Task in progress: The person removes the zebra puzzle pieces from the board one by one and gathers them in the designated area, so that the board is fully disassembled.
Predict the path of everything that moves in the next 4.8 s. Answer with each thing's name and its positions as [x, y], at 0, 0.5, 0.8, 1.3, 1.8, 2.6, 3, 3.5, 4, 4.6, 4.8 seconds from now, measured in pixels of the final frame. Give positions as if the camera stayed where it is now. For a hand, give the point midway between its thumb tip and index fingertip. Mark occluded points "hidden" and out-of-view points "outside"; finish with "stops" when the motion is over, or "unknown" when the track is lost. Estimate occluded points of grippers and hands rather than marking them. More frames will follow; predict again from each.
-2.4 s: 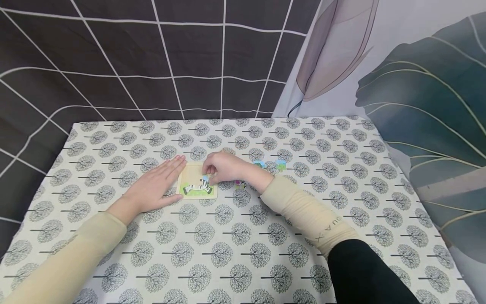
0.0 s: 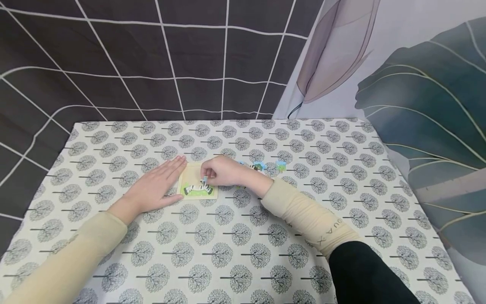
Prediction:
blue and green zebra rump puzzle piece: [205, 181] [211, 174] [231, 168] [267, 172] [282, 182] stops
right hand: [207, 181] [214, 174] [234, 167] [271, 172] [285, 183] [285, 181] [272, 177] [236, 175] [203, 179] [189, 186] [188, 187]

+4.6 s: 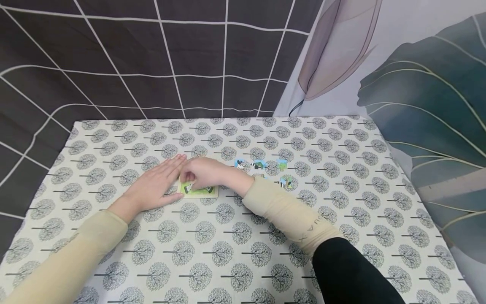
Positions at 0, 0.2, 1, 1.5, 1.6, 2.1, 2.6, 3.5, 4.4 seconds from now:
green corner puzzle piece with zebra front hoof: [187, 188] [187, 188] [186, 187] [185, 187] [185, 187] [193, 183] [227, 192] [242, 202] [243, 202]
right hand: [189, 185] [189, 186] [189, 187] [185, 185] [185, 183] [195, 177] [229, 187] [244, 198] [220, 184]

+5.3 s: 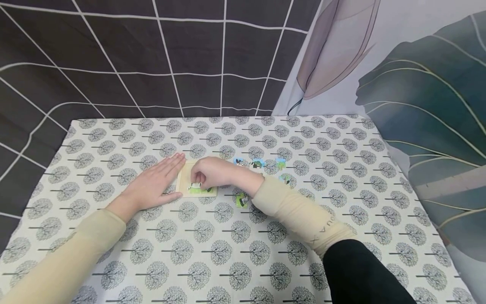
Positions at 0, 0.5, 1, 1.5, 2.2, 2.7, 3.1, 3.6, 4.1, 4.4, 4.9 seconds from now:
green edge puzzle piece with zebra legs: [197, 188] [196, 189] [196, 188] [195, 188] [195, 189] [217, 190] [243, 192] [266, 199] [267, 203] stops
right hand: [199, 186] [199, 187] [200, 188] [199, 187] [195, 184] [219, 185] [246, 188] [267, 196] [268, 199] [267, 198] [254, 188]

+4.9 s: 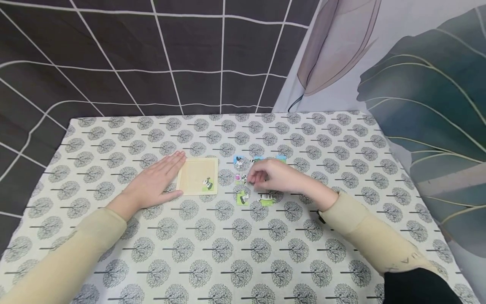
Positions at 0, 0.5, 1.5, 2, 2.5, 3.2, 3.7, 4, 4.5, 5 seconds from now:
green corner puzzle piece with zebra hind hoof: [208, 185] [208, 185] [209, 185] [208, 186] [207, 186] [229, 183] [266, 188] [284, 196] [288, 198] [288, 198]
right hand: [254, 186] [228, 179] [209, 184] [209, 185] [207, 182] [230, 177] [269, 182] [287, 190] stops

